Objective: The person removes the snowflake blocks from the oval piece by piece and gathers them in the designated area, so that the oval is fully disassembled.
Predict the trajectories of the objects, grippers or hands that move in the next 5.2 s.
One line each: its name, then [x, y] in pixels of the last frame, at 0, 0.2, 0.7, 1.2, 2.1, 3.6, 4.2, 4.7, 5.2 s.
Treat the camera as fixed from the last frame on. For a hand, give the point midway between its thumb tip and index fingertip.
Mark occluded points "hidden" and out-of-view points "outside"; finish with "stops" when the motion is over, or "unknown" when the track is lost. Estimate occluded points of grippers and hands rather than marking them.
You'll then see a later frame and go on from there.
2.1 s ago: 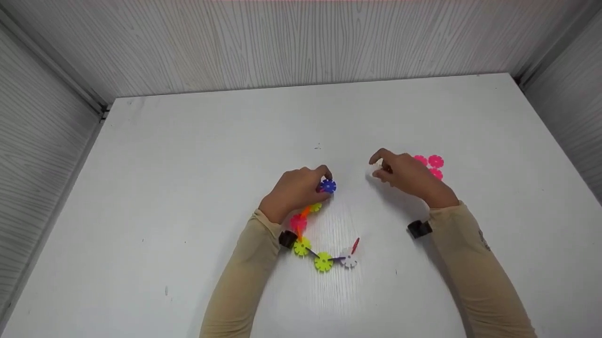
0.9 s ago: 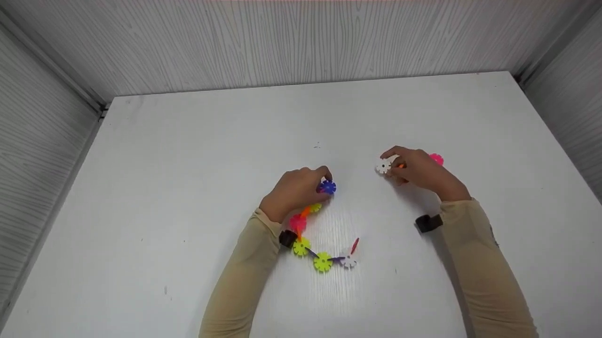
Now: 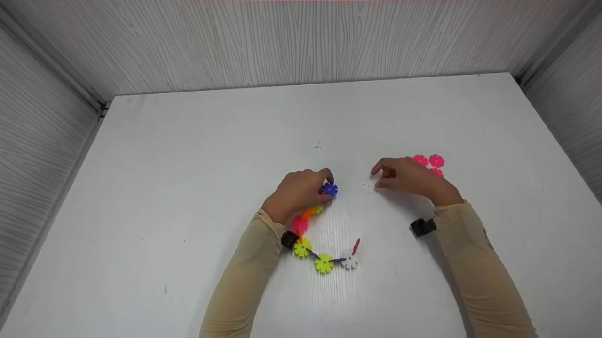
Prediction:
blue snowflake block: [330, 190] [331, 189] [331, 190] [330, 190] [333, 190] [350, 190] [351, 188] [351, 188] [356, 181]
neon yellow snowflake block: [317, 209] [317, 209] [318, 209] [317, 210] [319, 209] [333, 209] [332, 206] stops
orange snowflake block: [308, 214] [307, 215] [308, 215] [308, 214] [309, 214] [323, 213] [322, 211] [320, 211] hidden
left hand: [328, 186] [328, 187] [328, 187] [328, 187] [330, 187] [338, 193] stops
right hand: [371, 177] [366, 183] [365, 184] [368, 185] [377, 177] [344, 190] [345, 189] [346, 187] [352, 179]

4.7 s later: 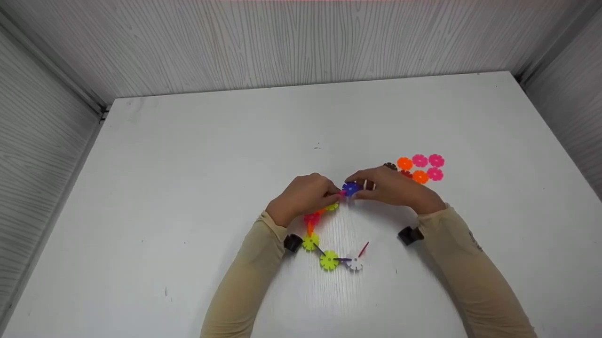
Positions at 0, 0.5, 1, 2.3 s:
chain of interlocked snowflake blocks: [310, 241] [311, 242] [310, 240] [304, 227]
blue snowflake block: [351, 189] [355, 182] [360, 175] [380, 189]
neon yellow snowflake block: [332, 206] [332, 204] [330, 199] [327, 191]
right hand: [345, 188] [352, 180] [356, 174] [378, 182]

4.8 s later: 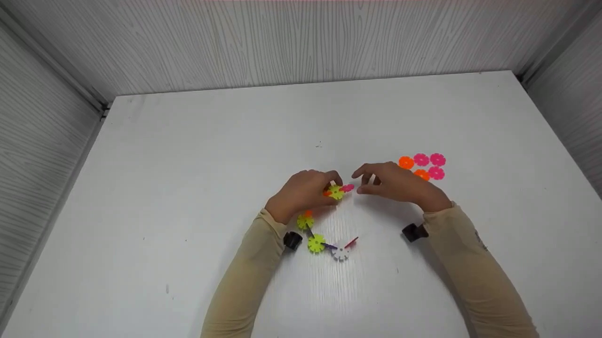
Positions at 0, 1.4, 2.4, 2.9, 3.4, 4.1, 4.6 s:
pink snowflake block: [348, 188] [353, 191] [354, 190] [355, 197] [363, 180] [379, 174] [391, 172]
right hand: [352, 182] [348, 193] [350, 192] [350, 196] [356, 178] [376, 168] [388, 166]

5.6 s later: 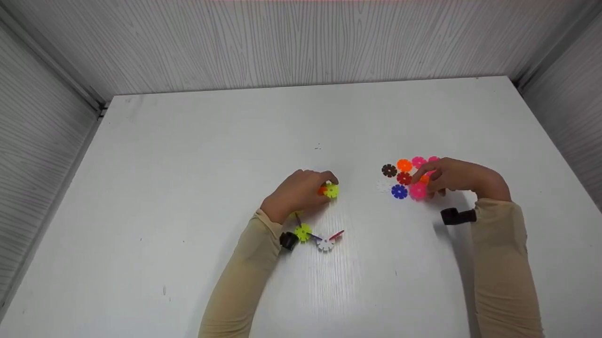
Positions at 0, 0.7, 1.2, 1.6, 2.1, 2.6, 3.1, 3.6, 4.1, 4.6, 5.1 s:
neon yellow snowflake block: [331, 191] [331, 190] [334, 191] [339, 193] [341, 196] [345, 193] [344, 195] [347, 196] [351, 187] [363, 178] [384, 171]
orange snowflake block: [323, 190] [322, 190] [323, 190] [327, 192] [329, 194] [332, 193] [331, 195] [334, 196] [329, 195] stops
right hand: [414, 183] [414, 183] [403, 173] [376, 175] [346, 190] [338, 194] [337, 195] [340, 195] [345, 187] [356, 177] [378, 168]

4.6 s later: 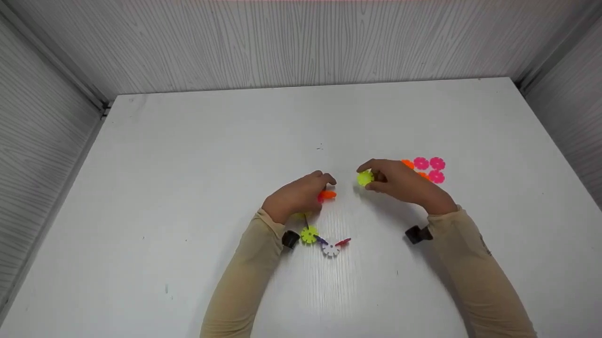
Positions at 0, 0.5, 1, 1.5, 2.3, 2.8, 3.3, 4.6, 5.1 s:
chain of interlocked snowflake blocks: [309, 232] [309, 232] [312, 230] [312, 230] [312, 230] [313, 230] [313, 231] [325, 231] [324, 231]
neon yellow snowflake block: [365, 178] [387, 171] [400, 171] [417, 178] [438, 189] stops
orange snowflake block: [328, 195] [329, 194] [333, 193] [334, 192] [333, 192] [334, 192] [334, 193] [350, 192] [355, 192]
left hand: [323, 190] [320, 193] [324, 193] [324, 193] [323, 192] [323, 193] [322, 192] [338, 189] [341, 190]
right hand: [358, 177] [380, 168] [395, 168] [413, 171] [432, 181] [432, 183] [412, 166] [344, 190] [347, 195]

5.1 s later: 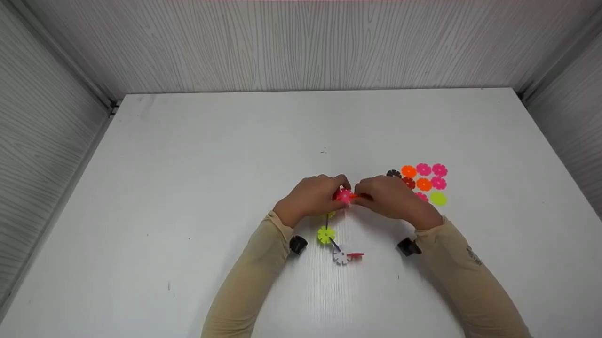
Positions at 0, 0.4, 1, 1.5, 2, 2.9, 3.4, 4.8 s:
chain of interlocked snowflake blocks: [325, 234] [324, 231] [319, 229] [315, 228] [314, 227] [314, 226] [314, 227] [311, 222]
orange snowflake block: [357, 196] [360, 198] [379, 180] [403, 183] [430, 185] [459, 191] stops
left hand: [343, 194] [343, 193] [338, 189] [334, 188] [331, 188] [330, 186] [330, 188] [331, 198]
right hand: [349, 199] [356, 197] [372, 177] [399, 176] [426, 177] [453, 185] [452, 175] [375, 180]

